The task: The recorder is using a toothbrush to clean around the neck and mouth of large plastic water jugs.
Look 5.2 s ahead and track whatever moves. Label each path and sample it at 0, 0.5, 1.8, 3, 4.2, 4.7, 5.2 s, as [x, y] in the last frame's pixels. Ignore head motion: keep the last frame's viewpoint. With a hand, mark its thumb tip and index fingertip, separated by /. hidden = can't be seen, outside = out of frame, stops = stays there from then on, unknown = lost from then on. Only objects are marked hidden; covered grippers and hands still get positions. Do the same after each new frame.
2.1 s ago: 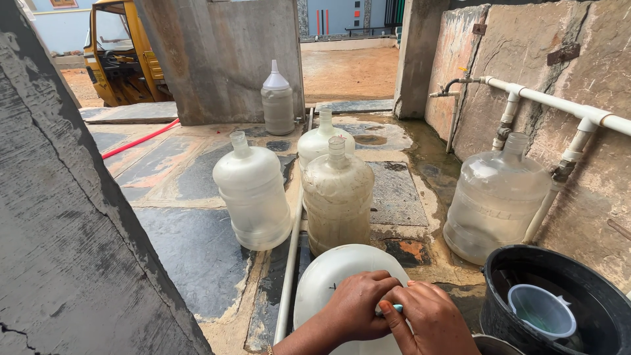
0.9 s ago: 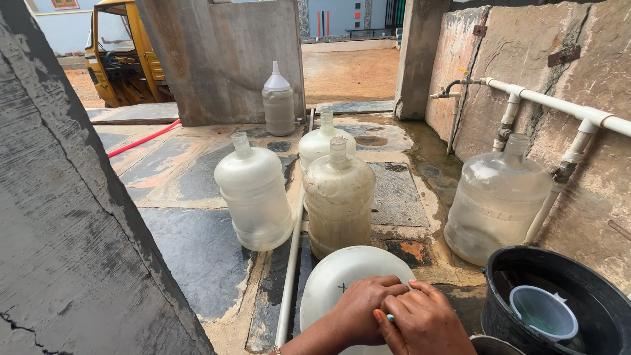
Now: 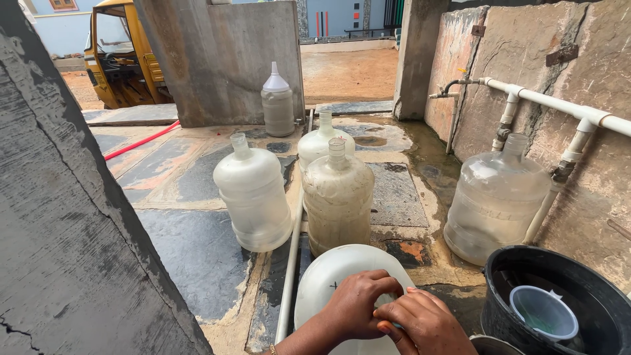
large translucent plastic water jug: [355, 296] [355, 297] [360, 300] [360, 301] [362, 302] [368, 304] [367, 303]
left hand: [394, 325]/[396, 297] [395, 329]/[401, 302] [404, 330]/[406, 311] [403, 330]/[397, 312] [402, 344]/[410, 311] [405, 352]/[415, 318] [409, 345]/[408, 325]
right hand: [381, 324]/[381, 312] [376, 327]/[381, 315] [396, 308]/[390, 307] [394, 319]/[392, 315] [388, 349]/[393, 333] [381, 343]/[395, 325] [399, 317]/[398, 309]

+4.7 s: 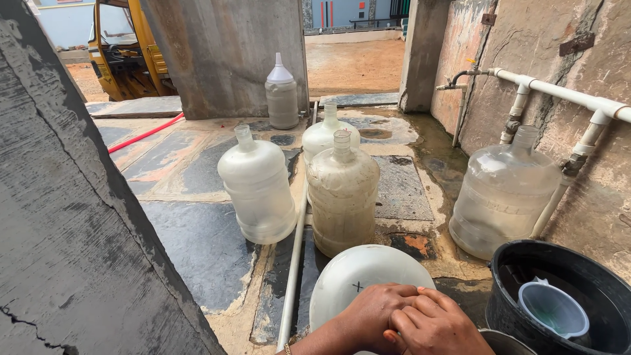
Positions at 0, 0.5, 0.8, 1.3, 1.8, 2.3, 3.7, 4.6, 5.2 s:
purple and teal toothbrush: hidden [404, 318] [407, 312] [413, 306] [406, 312] [403, 309] [406, 312] [401, 318] [397, 327]
left hand: [409, 346]/[420, 312] [414, 339]/[413, 319] [413, 331]/[411, 311] [414, 323]/[411, 303] [412, 325]/[411, 303] [412, 324]/[411, 301] [423, 348]/[417, 300] [404, 330]/[417, 301] [400, 334]/[416, 304]
right hand: [386, 337]/[400, 319] [404, 312]/[403, 304] [420, 302]/[410, 306] [429, 296]/[414, 299] [417, 302]/[407, 309] [413, 304]/[403, 299] [413, 307]/[404, 309] [398, 320]/[395, 310] [389, 329]/[391, 320]

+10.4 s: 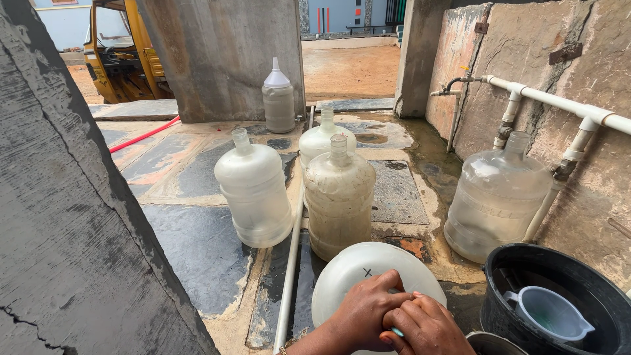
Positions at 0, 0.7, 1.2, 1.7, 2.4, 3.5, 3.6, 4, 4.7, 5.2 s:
large translucent plastic water jug: [379, 298] [371, 296] [389, 296] [385, 298] [372, 297] stops
purple and teal toothbrush: [397, 331] [397, 326] [396, 322] hidden hidden [380, 313] [383, 311] [389, 306] [391, 301] [393, 308]
left hand: [409, 337]/[414, 305] [399, 320]/[404, 294] [403, 327]/[413, 287] [405, 318]/[407, 291] [404, 323]/[405, 299] [400, 321]/[402, 287] [400, 318]/[401, 288] [403, 313]/[400, 283] [407, 313]/[401, 287] [407, 319]/[406, 287]
right hand: [384, 335]/[388, 322] [386, 330]/[389, 313] [385, 329]/[386, 310] [385, 328]/[385, 313] [374, 311]/[381, 309] [374, 317]/[378, 305] [376, 315]/[380, 305] [387, 308]/[390, 299] [392, 298]/[389, 294] [392, 308]/[392, 303]

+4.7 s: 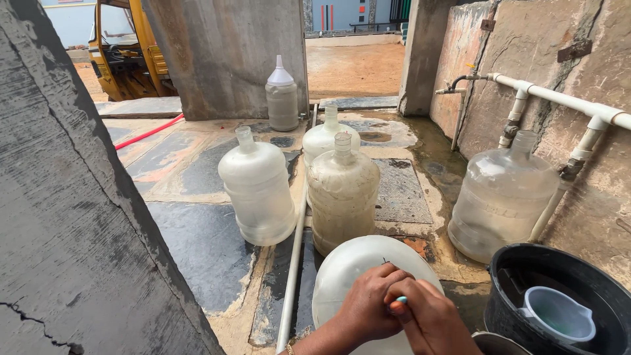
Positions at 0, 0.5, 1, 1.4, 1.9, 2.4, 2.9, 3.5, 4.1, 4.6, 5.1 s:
purple and teal toothbrush: [400, 301] [402, 308] [388, 309] [398, 310] [395, 309] [391, 311] [392, 303] [397, 308] [387, 308] [391, 315] [396, 312]
left hand: [415, 313]/[410, 287] [416, 318]/[414, 287] [413, 317]/[414, 290] [411, 317]/[411, 287] [411, 316]/[407, 289] [415, 320]/[414, 291] [413, 316]/[413, 289] [412, 311]/[406, 266] [400, 306]/[401, 276] [408, 324]/[413, 303] [402, 318]/[408, 295]
right hand: [401, 298]/[397, 293] [401, 308]/[400, 303] [384, 312]/[386, 304] [389, 312]/[392, 308] [389, 311]/[391, 306] [386, 312]/[390, 311] [388, 304]/[390, 299] [386, 309]/[391, 306] [381, 312]/[387, 305] [384, 316]/[391, 312] [385, 316]/[391, 310]

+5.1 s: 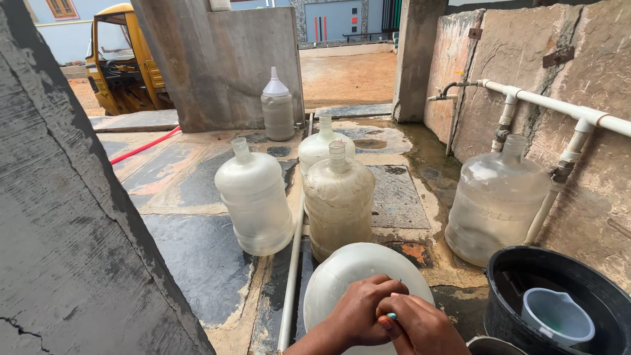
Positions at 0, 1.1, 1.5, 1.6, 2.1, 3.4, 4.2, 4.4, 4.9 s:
large translucent plastic water jug: [369, 298] [367, 302] [365, 299] [368, 298] [390, 299] [370, 299] stops
left hand: [396, 322]/[402, 299] [405, 327]/[399, 292] [406, 322]/[399, 283] [403, 321]/[402, 280] [392, 314]/[399, 272] [398, 314]/[394, 288] [393, 311]/[396, 291] [402, 315]/[395, 288] [394, 318]/[392, 287]
right hand: [380, 320]/[386, 314] [391, 312]/[391, 308] [395, 311]/[393, 307] [390, 310]/[389, 306] [378, 313]/[376, 308] [381, 312]/[381, 305] [372, 321]/[373, 310] [386, 311]/[386, 305] [389, 323]/[388, 320]

